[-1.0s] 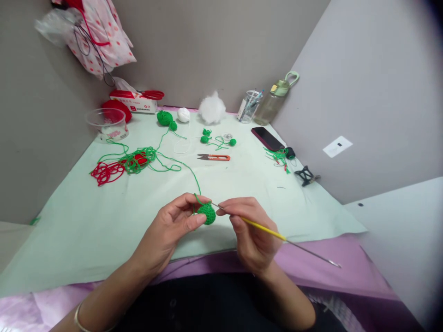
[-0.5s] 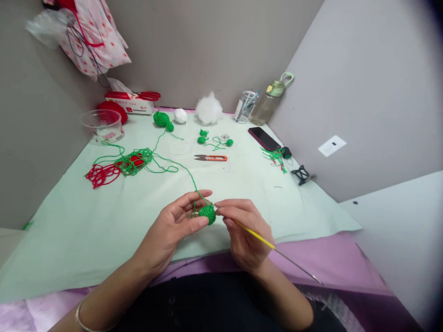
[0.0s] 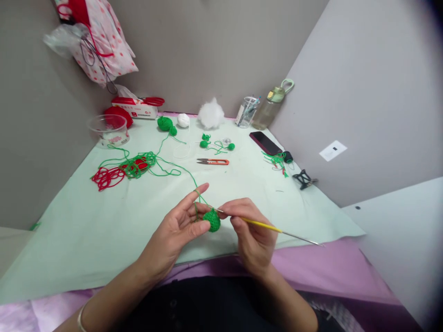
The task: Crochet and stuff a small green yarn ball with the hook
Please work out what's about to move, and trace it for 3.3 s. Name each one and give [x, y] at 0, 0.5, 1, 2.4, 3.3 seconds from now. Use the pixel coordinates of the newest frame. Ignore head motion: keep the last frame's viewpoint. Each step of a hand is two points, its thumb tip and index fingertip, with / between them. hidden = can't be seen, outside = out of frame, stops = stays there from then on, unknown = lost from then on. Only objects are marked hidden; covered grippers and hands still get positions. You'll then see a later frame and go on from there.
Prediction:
small green crocheted ball: [212, 220] [209, 217] [206, 216] [206, 222] [198, 211]
yellow-handled crochet hook: [267, 227] [257, 227] [254, 218] [231, 243] [239, 218]
left hand: [212, 218]/[207, 185] [210, 216]/[209, 186] [207, 210]/[206, 184] [212, 205]/[208, 184] [208, 188]/[203, 193]
right hand: [231, 216]/[222, 212] [222, 212]/[213, 208] [223, 210]/[214, 207] [218, 212]/[208, 207] [217, 208]/[206, 193]

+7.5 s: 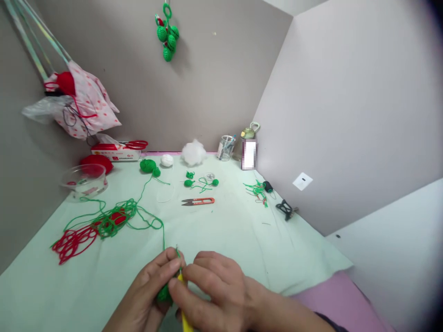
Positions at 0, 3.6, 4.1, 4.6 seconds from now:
yellow-handled crochet hook: [186, 309] hidden hidden [207, 275]
right hand: [181, 300]/[169, 286] [254, 160]/[259, 149] [251, 163]/[254, 153] [195, 281]/[182, 234]

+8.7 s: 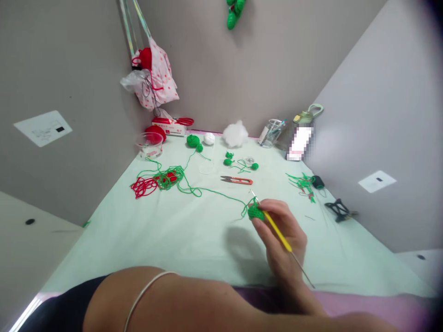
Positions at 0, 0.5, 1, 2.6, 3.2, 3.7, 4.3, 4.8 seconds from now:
small green crocheted ball: [255, 212] [249, 180] [249, 183] [271, 225] [255, 224] [244, 228] [241, 231] [240, 243]
yellow-handled crochet hook: [280, 235] [269, 194] [268, 194] [306, 244] [283, 249] [286, 239] [284, 234] [263, 268]
right hand: [254, 217]/[259, 209] [249, 185]/[252, 178] [249, 187]/[250, 180] [272, 237]/[276, 221] [250, 233]/[260, 222] [262, 227]/[257, 218] [257, 224]/[252, 216] [247, 232]/[243, 221]

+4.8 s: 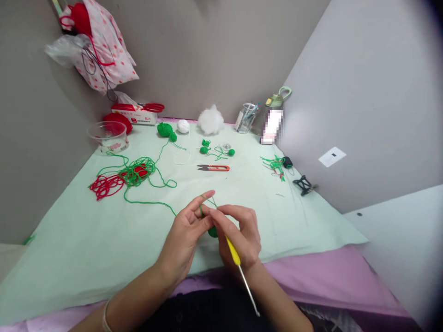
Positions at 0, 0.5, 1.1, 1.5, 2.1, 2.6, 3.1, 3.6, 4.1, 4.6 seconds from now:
small green crocheted ball: [213, 231] [214, 233] [209, 229] [209, 234] [208, 234] [207, 236] [211, 221] [211, 193] [194, 188] [193, 182]
yellow-handled crochet hook: [233, 252] [252, 234] [234, 249] [259, 220] [236, 242] [252, 234] [257, 193] [255, 173] [258, 170] [222, 174]
left hand: [218, 209]/[214, 191] [218, 210]/[215, 189] [217, 208]/[210, 187] [218, 208]/[217, 189] [218, 206]/[212, 187] [219, 207]/[216, 188] [218, 195]/[221, 183] [212, 173]/[219, 166] [213, 168]/[215, 163] [202, 161]/[199, 164]
right hand: [220, 219]/[213, 209] [229, 216]/[221, 209] [219, 219]/[210, 211] [233, 210]/[226, 206] [221, 219]/[211, 209] [232, 212]/[223, 207] [239, 191]/[229, 191] [235, 172]/[227, 171] [233, 171]/[225, 165] [208, 171]/[201, 155]

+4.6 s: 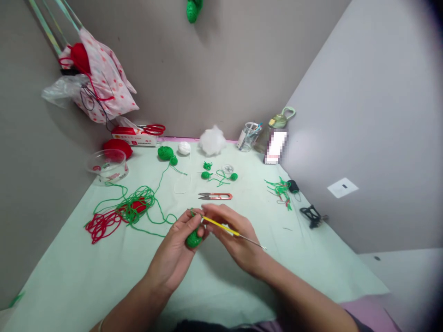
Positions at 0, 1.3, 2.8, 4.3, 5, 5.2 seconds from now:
small green crocheted ball: [194, 239] [143, 210] [183, 222] [188, 234] [188, 239] [187, 237]
yellow-handled crochet hook: [226, 229] [135, 233] [195, 218] [216, 204] [274, 167] hidden
orange thread snips: [216, 196] [199, 205] [208, 242] stops
left hand: [203, 212]/[200, 213] [136, 181]/[131, 195] [191, 205]/[189, 209] [202, 230]/[197, 239] [198, 222]/[196, 232] [198, 221]/[197, 229]
right hand: [209, 221]/[202, 205] [191, 211]/[189, 210] [198, 220]/[194, 223] [208, 208]/[216, 222] [272, 163]/[268, 163] unknown

